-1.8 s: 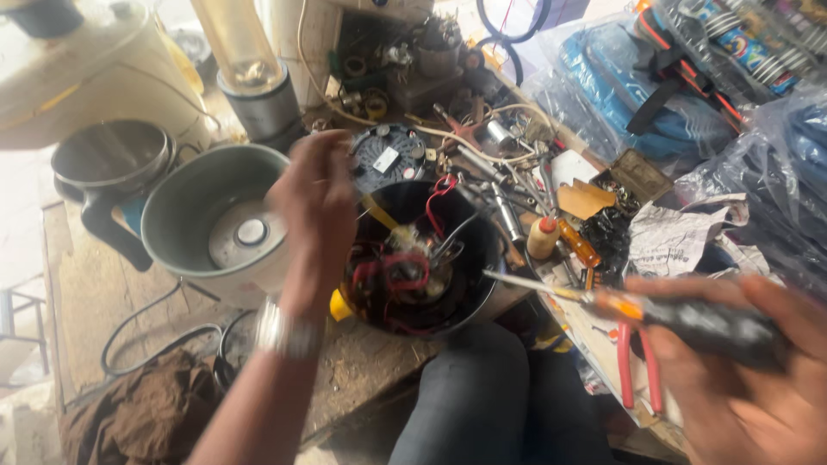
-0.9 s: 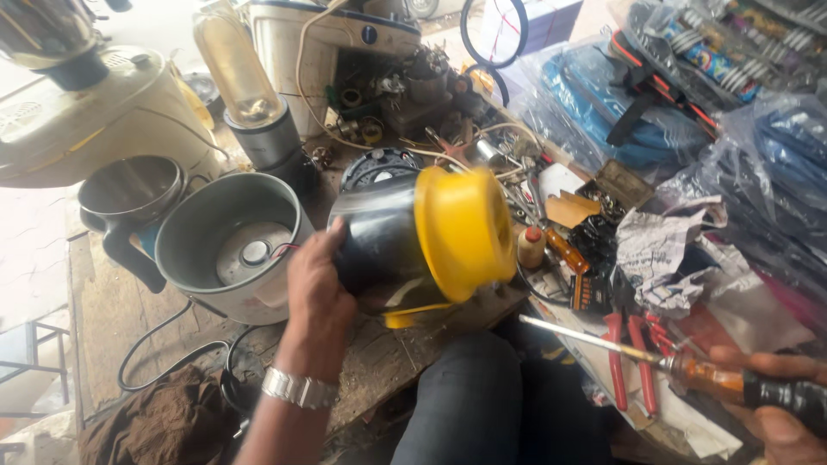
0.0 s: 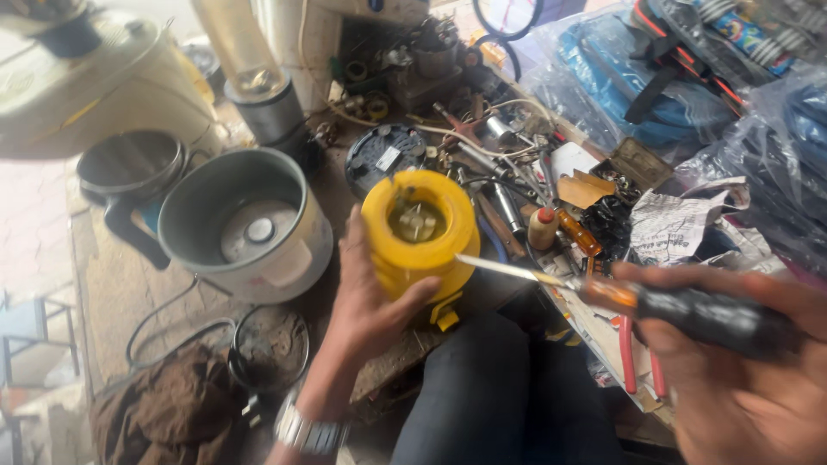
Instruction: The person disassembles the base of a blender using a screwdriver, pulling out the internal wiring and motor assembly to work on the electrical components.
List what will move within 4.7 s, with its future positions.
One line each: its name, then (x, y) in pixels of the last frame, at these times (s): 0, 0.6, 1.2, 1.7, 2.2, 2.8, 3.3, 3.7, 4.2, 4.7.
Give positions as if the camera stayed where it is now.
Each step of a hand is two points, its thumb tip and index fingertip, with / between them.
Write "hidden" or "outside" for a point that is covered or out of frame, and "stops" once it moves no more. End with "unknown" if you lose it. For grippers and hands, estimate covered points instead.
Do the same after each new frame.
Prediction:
screwdriver with black and orange handle: (627, 298) (541, 200) (521, 247) (464, 200) (484, 233) (503, 219) (468, 225) (463, 230) (499, 254) (466, 228)
small off-white blender coupler: (416, 222) (401, 213) (404, 219) (405, 217) (408, 214) (408, 220) (407, 215) (405, 222) stops
left hand: (436, 279)/(354, 202) (432, 243)/(382, 169) (432, 273)/(391, 203) (437, 270)/(401, 191) (437, 264)/(406, 197) (440, 266)/(393, 195) (436, 262)/(402, 204) (435, 268)/(388, 195) (441, 272)/(404, 195) (436, 268)/(387, 191)
right hand: (657, 327)/(740, 263) (539, 220)/(589, 200) (510, 261)/(492, 217) (479, 197)/(488, 179) (495, 259)/(490, 228) (516, 235)/(505, 206) (487, 249)/(479, 228) (483, 240)/(471, 224) (499, 275)/(487, 239) (489, 234)/(482, 222)

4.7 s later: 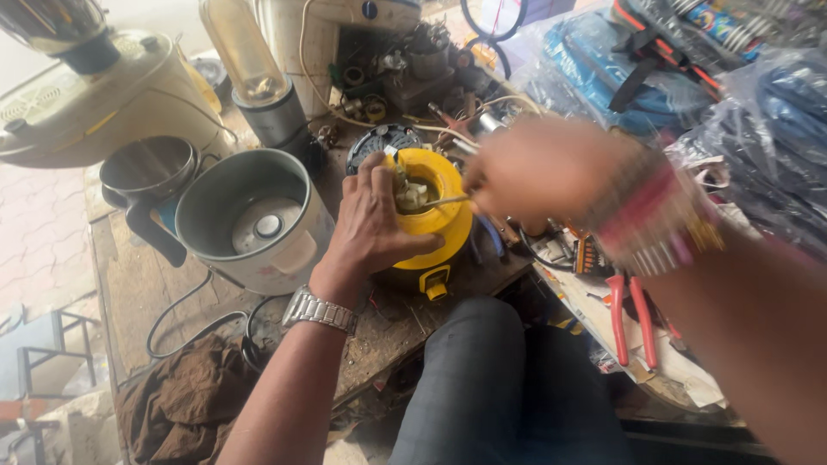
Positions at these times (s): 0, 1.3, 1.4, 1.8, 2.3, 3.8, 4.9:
black and yellow blender base: (419, 222) (420, 220) (421, 222) (409, 221) (409, 221) (411, 207) (421, 223)
screwdriver with black and orange handle: (465, 199) (493, 252) (503, 303) (486, 348) (498, 323) (589, 293) (627, 167)
small off-white blender coupler: (412, 196) (407, 195) (406, 198) hidden hidden (268, 334) (268, 334)
bundle of coloured wires: hidden hidden hidden hidden hidden (403, 215) (421, 219)
left hand: (438, 241)/(393, 171) (434, 231)/(401, 178) (421, 206)/(404, 177) (362, 214)/(348, 213) (317, 326)/(296, 308) (473, 262)/(460, 265) (374, 163)/(362, 159)
right hand: (486, 202)/(481, 195) (498, 284)/(501, 240) (495, 331)/(502, 303) (483, 377)/(489, 339) (474, 348)/(490, 339) (569, 321)/(585, 286) (637, 163)/(716, 85)

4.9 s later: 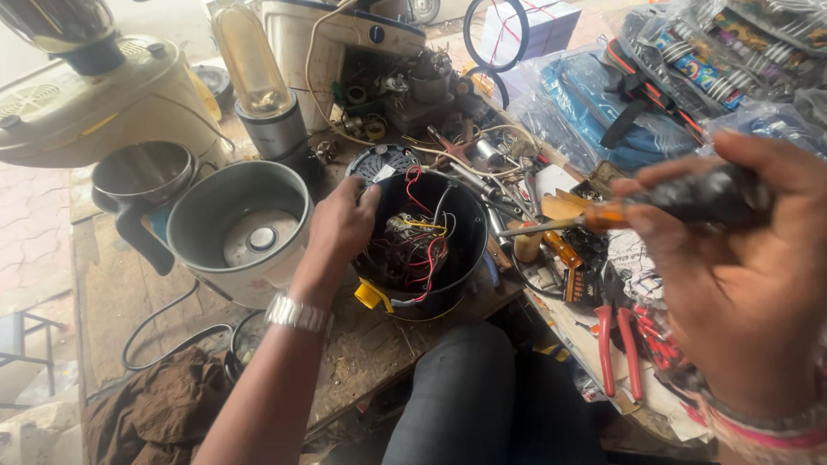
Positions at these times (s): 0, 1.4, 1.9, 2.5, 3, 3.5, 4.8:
screwdriver with black and orange handle: (627, 213) (498, 206) (493, 201) (490, 201) (487, 203) (487, 193) (469, 203)
bundle of coloured wires: (419, 242) (439, 254) (440, 253) (439, 250) (437, 251) stops
left hand: (377, 184)/(364, 179) (377, 208)/(387, 184) (375, 208)/(385, 188) (376, 208)/(386, 188) (374, 204)/(385, 189) (374, 196)/(382, 188) (376, 197)/(388, 182)
right hand: (636, 211)/(710, 147) (512, 209)/(508, 183) (512, 195)/(498, 176) (511, 198)/(496, 176) (509, 200)/(507, 194) (508, 183)/(503, 171) (440, 162)/(436, 180)

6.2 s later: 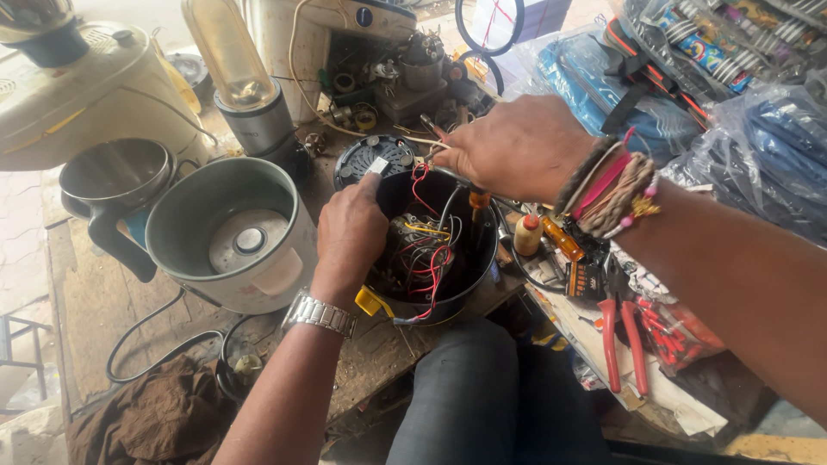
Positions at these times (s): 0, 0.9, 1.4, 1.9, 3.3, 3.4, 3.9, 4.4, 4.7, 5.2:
black and yellow blender base: (424, 245) (425, 246) (424, 245) (425, 246) (426, 245) (424, 245) (423, 246) (427, 245) (427, 246) (437, 256)
screwdriver with black and orange handle: (478, 200) (478, 194) (483, 202) (482, 194) (485, 199) (480, 196) (490, 185) (474, 192) (487, 202) (520, 302)
bundle of coloured wires: (430, 248) (431, 249) (432, 246) (431, 246) (432, 245) (430, 245) (429, 246) (431, 246) (433, 246) (448, 271)
left hand: (365, 203)/(376, 184) (365, 202)/(377, 183) (365, 202)/(378, 181) (365, 203)/(378, 182) (366, 203)/(377, 183) (365, 203)/(376, 183) (365, 204)/(376, 184) (366, 204)/(376, 183) (367, 203)/(378, 183) (373, 219)/(384, 179)
right hand: (459, 168)/(471, 154) (456, 211)/(431, 168) (468, 179)/(503, 165) (476, 188)/(449, 179) (469, 165)/(504, 148) (462, 183)/(467, 162) (464, 205)/(448, 167) (464, 195)/(444, 148) (478, 206)/(476, 144) (523, 320)/(548, 258)

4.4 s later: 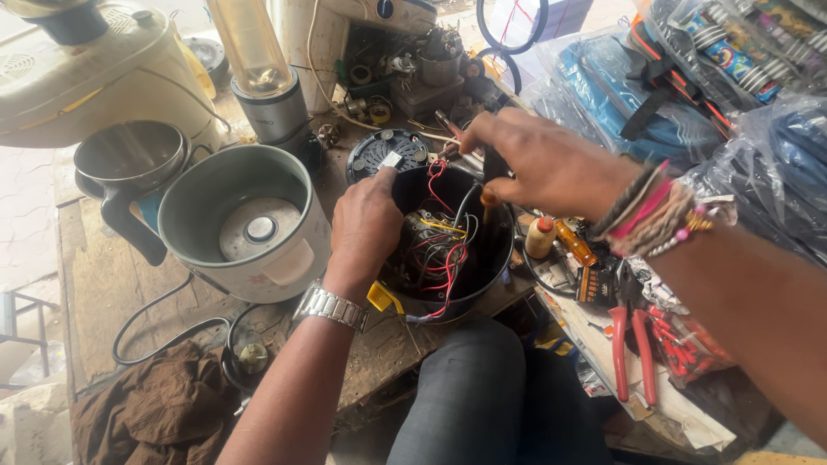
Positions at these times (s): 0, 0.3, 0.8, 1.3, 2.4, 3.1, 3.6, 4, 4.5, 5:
black and yellow blender base: (438, 243) (438, 243) (449, 254) (458, 263) (439, 248) stops
screwdriver with black and orange handle: (491, 191) (505, 202) (538, 304) (535, 318) (646, 247) (723, 260) (606, 243) (585, 229) (560, 213) (552, 194)
bundle of coloured wires: (443, 244) (445, 243) (461, 269) (468, 279) (455, 241) (444, 281) (449, 239) (446, 223) (470, 211) (455, 210)
left hand: (379, 199)/(390, 178) (381, 198)/(392, 178) (387, 214)/(400, 175) (392, 227)/(401, 183) (383, 257)/(374, 254) (475, 257)/(472, 256) (460, 196)/(454, 189) (441, 242)/(414, 184) (444, 262)/(431, 224) (418, 179)/(411, 147)
right hand: (482, 194)/(463, 146) (496, 205)/(497, 143) (540, 322)/(569, 261) (536, 341)/(566, 285) (657, 253)/(714, 184) (786, 294)/(760, 252) (587, 263)/(616, 205) (470, 252)/(477, 198) (528, 161)/(531, 144) (509, 148)/(516, 131)

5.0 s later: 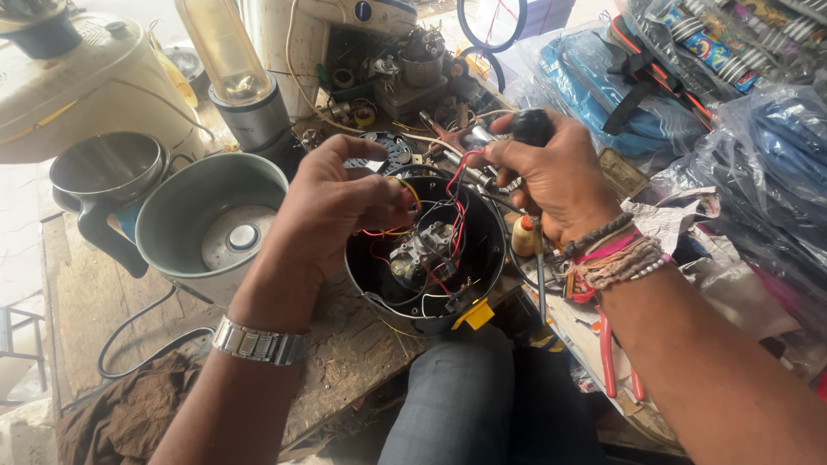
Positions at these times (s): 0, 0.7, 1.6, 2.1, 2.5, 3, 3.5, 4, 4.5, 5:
black and yellow blender base: (425, 256) (425, 256) (425, 256) (425, 256) (425, 256) (421, 253) (391, 270) (412, 271) (416, 267) (418, 266)
screwdriver with black and orange handle: (535, 194) (468, 214) (515, 249) (504, 203) (522, 179) (523, 204) (592, 235) (469, 192) (491, 215) (486, 213)
bundle of coloured wires: (437, 213) (412, 238) (421, 230) (465, 177) (434, 211) (410, 227) (384, 259) (406, 263) stops
left hand: (395, 182)/(389, 150) (364, 230)/(356, 202) (372, 259)/(364, 227) (467, 238)/(452, 186) (446, 192)/(441, 173) (415, 178)/(407, 165) (334, 215)/(332, 220) (345, 223)/(351, 220) (345, 230)/(353, 214) (343, 231)/(352, 215)
right hand: (489, 148)/(496, 129) (439, 239)/(464, 198) (472, 200)/(476, 177) (456, 183)/(461, 153) (485, 214)/(488, 169) (523, 228)/(517, 191) (593, 235)/(693, 153) (467, 200)/(470, 130) (486, 229)/(497, 171) (484, 228)/(492, 168)

